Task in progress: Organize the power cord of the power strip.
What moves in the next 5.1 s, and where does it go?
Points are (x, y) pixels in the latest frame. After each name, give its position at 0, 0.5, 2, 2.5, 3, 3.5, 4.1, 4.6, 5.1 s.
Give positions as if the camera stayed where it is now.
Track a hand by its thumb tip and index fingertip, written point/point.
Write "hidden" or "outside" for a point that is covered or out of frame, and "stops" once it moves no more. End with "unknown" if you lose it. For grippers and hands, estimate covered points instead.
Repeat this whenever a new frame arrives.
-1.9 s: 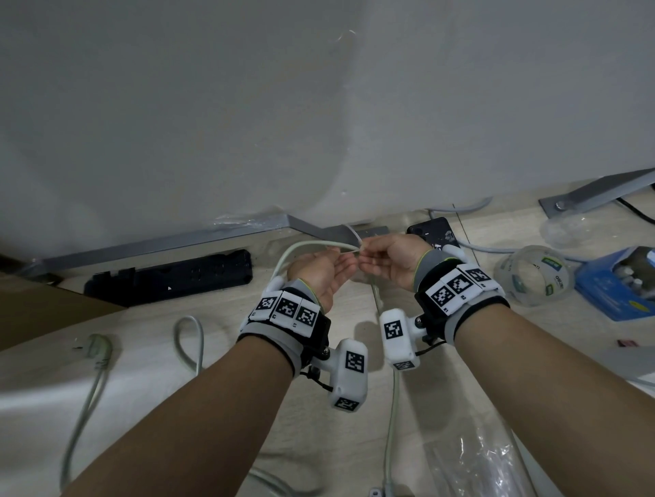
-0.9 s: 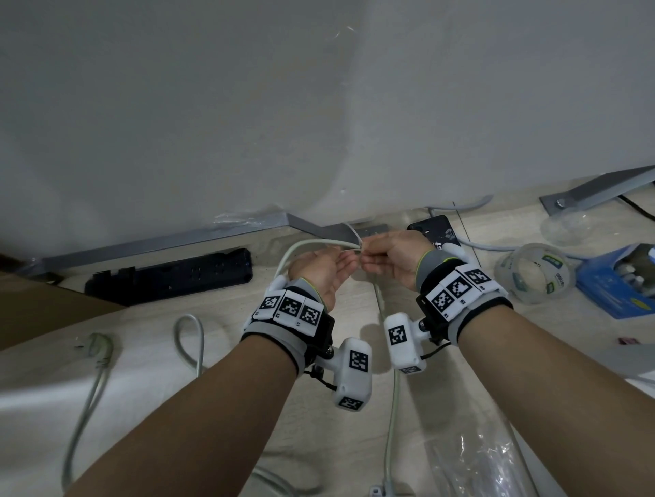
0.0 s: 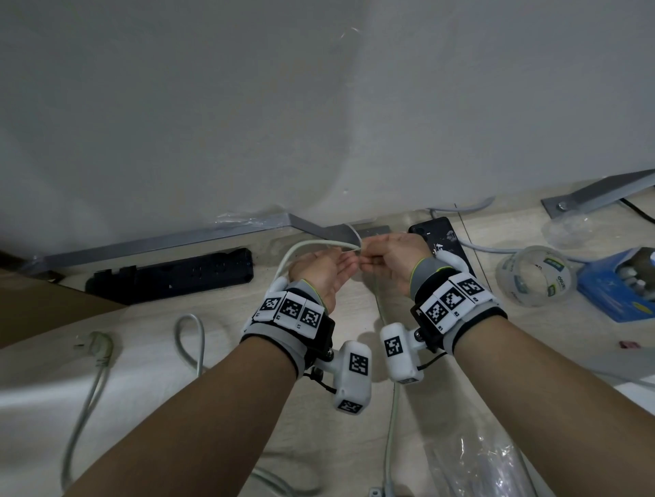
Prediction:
white power cord: (295, 246) (296, 244) (292, 246) (292, 246) (290, 246) (287, 247) (283, 247) (284, 247) (278, 269)
white zip tie: (356, 235) (357, 235) (359, 239) (356, 236) (359, 237) (359, 238) (357, 238) (351, 239) (347, 250)
left hand: (338, 250)/(345, 253) (340, 248)/(349, 251) (353, 250)/(355, 256) (353, 250)/(354, 256) (350, 249)/(350, 254) (347, 246)/(352, 252) (348, 246)/(357, 247) (352, 251)/(354, 256) (348, 264)/(341, 252)
right hand: (363, 253)/(361, 248) (365, 251)/(362, 251) (364, 250)/(360, 250) (363, 251)/(357, 249) (359, 244)/(354, 246) (359, 244)/(355, 246) (358, 243)/(355, 244) (363, 254)/(357, 256) (362, 271)/(356, 264)

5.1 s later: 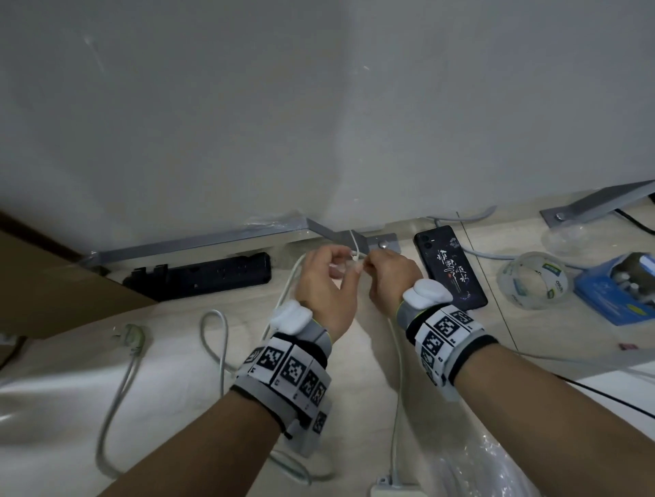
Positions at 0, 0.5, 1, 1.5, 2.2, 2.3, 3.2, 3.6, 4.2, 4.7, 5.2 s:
white power cord: (296, 267) (338, 236) (332, 231) (338, 233) (339, 232) (338, 232) (330, 246) (273, 355) (241, 343) (265, 340) (267, 348)
left hand: (358, 263)/(352, 252) (333, 239)/(336, 256) (330, 230)/(327, 250) (335, 238)/(320, 261) (337, 236)/(331, 259) (337, 236)/(331, 259) (335, 254)/(328, 255) (244, 373)/(236, 357) (189, 366)/(197, 357) (252, 359)/(249, 324) (269, 355)/(246, 287)
right hand: (371, 272)/(365, 266) (393, 258)/(381, 253) (399, 265)/(392, 261) (375, 274)/(378, 275) (379, 262)/(377, 271) (385, 252)/(384, 263) (361, 283)/(365, 290) (274, 449)/(317, 438) (280, 326)/(294, 321) (273, 337)/(273, 338) (283, 345)/(280, 343)

